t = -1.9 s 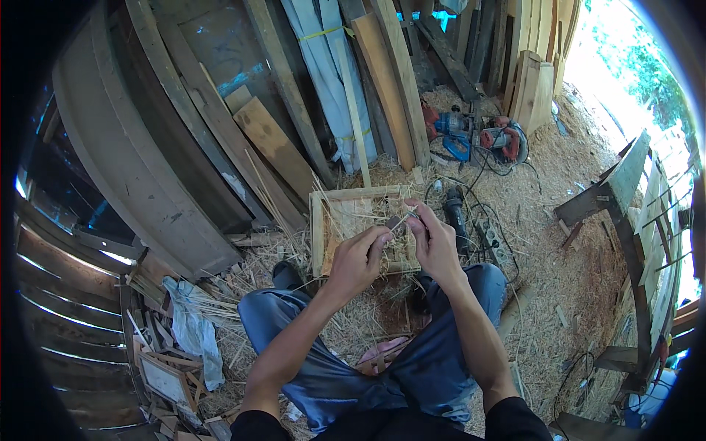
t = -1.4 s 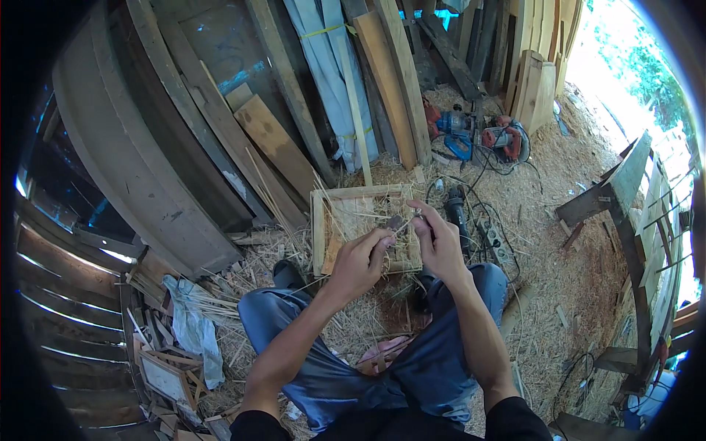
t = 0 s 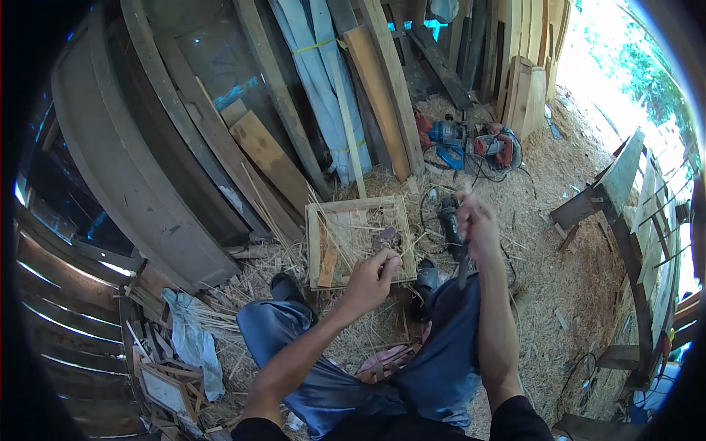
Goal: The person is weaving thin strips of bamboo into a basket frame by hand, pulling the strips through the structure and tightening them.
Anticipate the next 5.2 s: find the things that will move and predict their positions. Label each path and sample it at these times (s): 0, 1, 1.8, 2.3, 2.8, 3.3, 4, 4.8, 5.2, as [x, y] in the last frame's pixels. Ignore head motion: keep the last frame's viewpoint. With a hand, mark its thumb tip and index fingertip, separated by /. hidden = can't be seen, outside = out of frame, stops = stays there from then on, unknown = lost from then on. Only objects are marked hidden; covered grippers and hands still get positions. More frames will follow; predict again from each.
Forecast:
thin bamboo strip: [417, 240] [411, 225] [408, 221] [424, 222] [431, 218] [419, 229] [431, 222] [390, 229] [422, 217]
knife with long dark handle: [467, 240] [426, 260] [434, 237] [435, 239] [435, 255] [483, 241] [436, 255] [484, 244] [403, 266]
left hand: [396, 256]/[396, 257] [390, 247]/[394, 253] [390, 242]/[390, 241] [383, 250]/[380, 248] [390, 246]/[389, 243] [372, 257]/[370, 253] [388, 251]/[386, 247] [350, 261]/[347, 256] [377, 248]/[374, 245]
right hand: [466, 196]/[453, 195] [415, 222]/[400, 224] [439, 211]/[425, 214] [432, 213]/[420, 215] [425, 219]/[410, 224] [483, 201]/[471, 203] [427, 217]/[414, 226] [484, 204]/[471, 205] [392, 230]/[379, 235]

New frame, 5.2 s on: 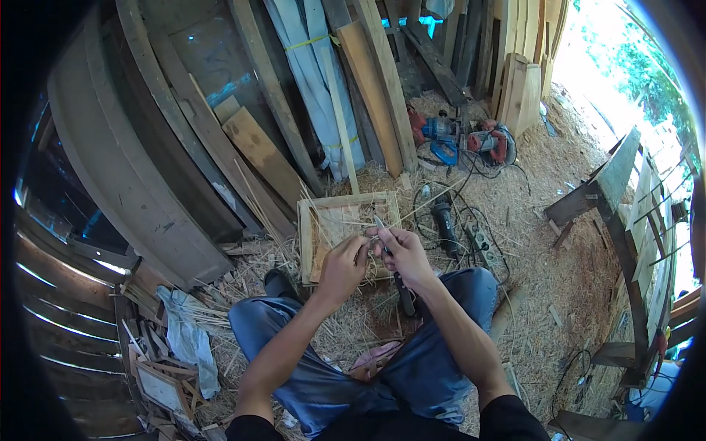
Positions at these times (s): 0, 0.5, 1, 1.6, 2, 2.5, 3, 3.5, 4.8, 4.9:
thin bamboo strip: [413, 213] [399, 229] [364, 225] [330, 215] [376, 225] [404, 209] [403, 217] [406, 222] [372, 207] [382, 210]
knife with long dark handle: [394, 262] [449, 241] [418, 229] [414, 241] [432, 214] [394, 260] [419, 244] [439, 238] [453, 232] [414, 250]
left hand: [368, 244]/[365, 241] [352, 249]/[351, 245] [342, 224]/[343, 224] [342, 221]/[340, 212] [337, 227]/[336, 223] [364, 241]/[361, 236] [366, 245]/[362, 241] [364, 247]/[359, 245] [342, 240]/[337, 240] [353, 239]/[348, 238]
right hand: [383, 226]/[370, 232] [448, 205]/[435, 210] [408, 220]/[410, 216] [405, 234]/[405, 231] [432, 207]/[437, 184] [382, 229]/[370, 227] [407, 215]/[396, 218] [432, 207]/[421, 208] [453, 203]/[443, 204] [408, 221]/[398, 223]

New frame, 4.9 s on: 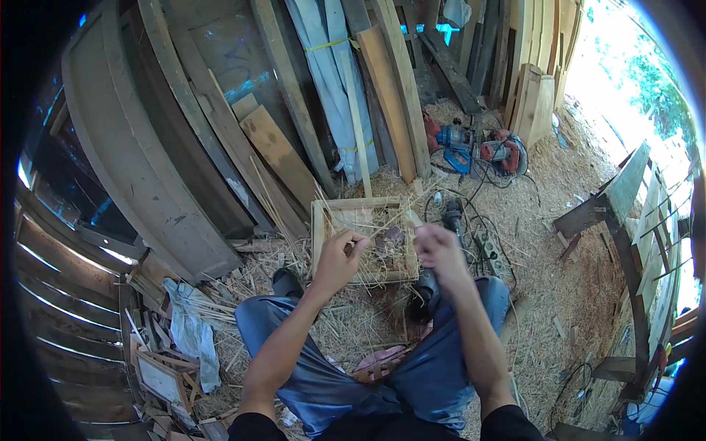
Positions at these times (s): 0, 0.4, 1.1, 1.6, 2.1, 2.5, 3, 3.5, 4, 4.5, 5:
thin bamboo strip: [399, 213] [419, 224] [419, 216] [418, 228] [425, 224] [421, 226] [420, 220] [423, 230] [422, 236] [420, 224] [412, 233]
knife with long dark handle: [428, 254] [437, 248] [404, 269] [458, 244] [426, 260] [471, 242] [405, 265] [438, 254] [461, 242] [405, 272] [460, 241]
left hand: [369, 240]/[364, 239] [379, 245]/[375, 243] [380, 243]/[379, 239] [377, 246]/[374, 245] [384, 250]/[386, 247] [375, 248]/[375, 245] [385, 244]/[384, 241] [385, 250]/[381, 248] [385, 255]/[381, 252] [378, 248]/[375, 247] [369, 250]/[368, 250]
right hand: [424, 225]/[414, 227] [430, 217]/[417, 217] [395, 232]/[383, 233] [456, 207]/[443, 209] [420, 220]/[407, 233] [483, 200]/[468, 206] [397, 229]/[383, 234] [429, 216]/[417, 228] [463, 202]/[449, 214] [405, 229]/[391, 234] [462, 202]/[450, 212]

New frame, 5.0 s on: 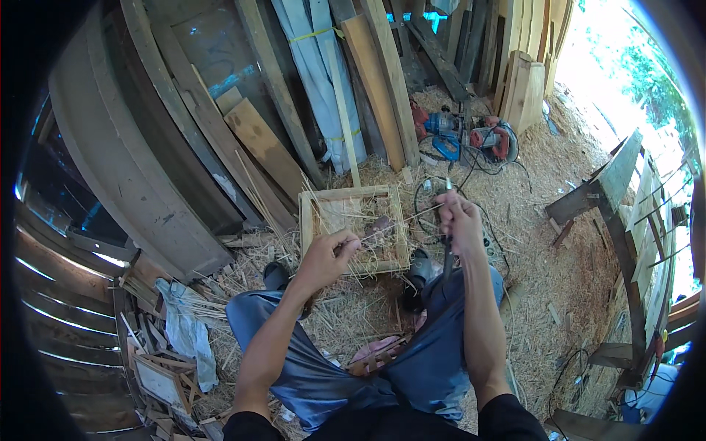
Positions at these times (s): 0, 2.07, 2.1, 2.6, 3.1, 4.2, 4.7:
thin bamboo strip: [399, 223] [391, 186] [394, 185] [418, 206] [422, 211] [408, 224] [419, 207]
knife with long dark handle: [449, 229] [420, 221] [412, 227] [401, 250] [434, 240] [460, 230] [410, 254]
left hand: [356, 242]/[355, 242] [348, 217]/[346, 212] [353, 218]/[351, 213] [370, 233]/[368, 230] [371, 239]/[369, 236] [356, 247]/[356, 246] [369, 240]/[369, 239]
right hand: [450, 190]/[437, 200] [418, 211]/[420, 187] [410, 217]/[407, 194] [394, 218]/[384, 222] [424, 203]/[413, 209] [464, 191]/[452, 193] [394, 219]/[382, 225]

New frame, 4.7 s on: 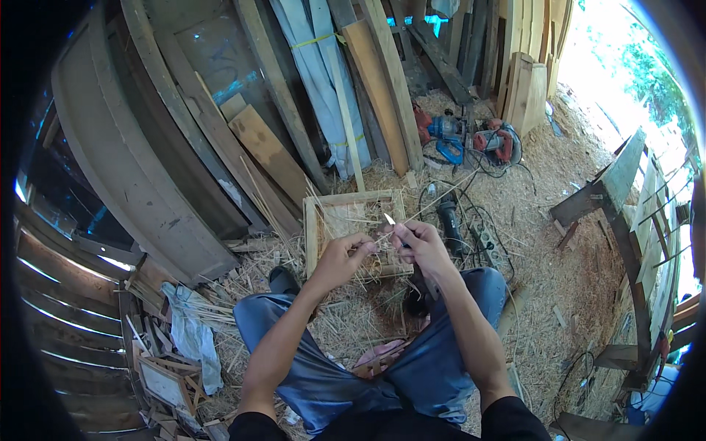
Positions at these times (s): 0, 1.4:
thin bamboo strip: [421, 212] [405, 239]
knife with long dark handle: [413, 258] [480, 235]
left hand: [372, 244]/[372, 244] [351, 259]/[349, 258]
right hand: [396, 224]/[385, 229] [486, 196]/[477, 199]

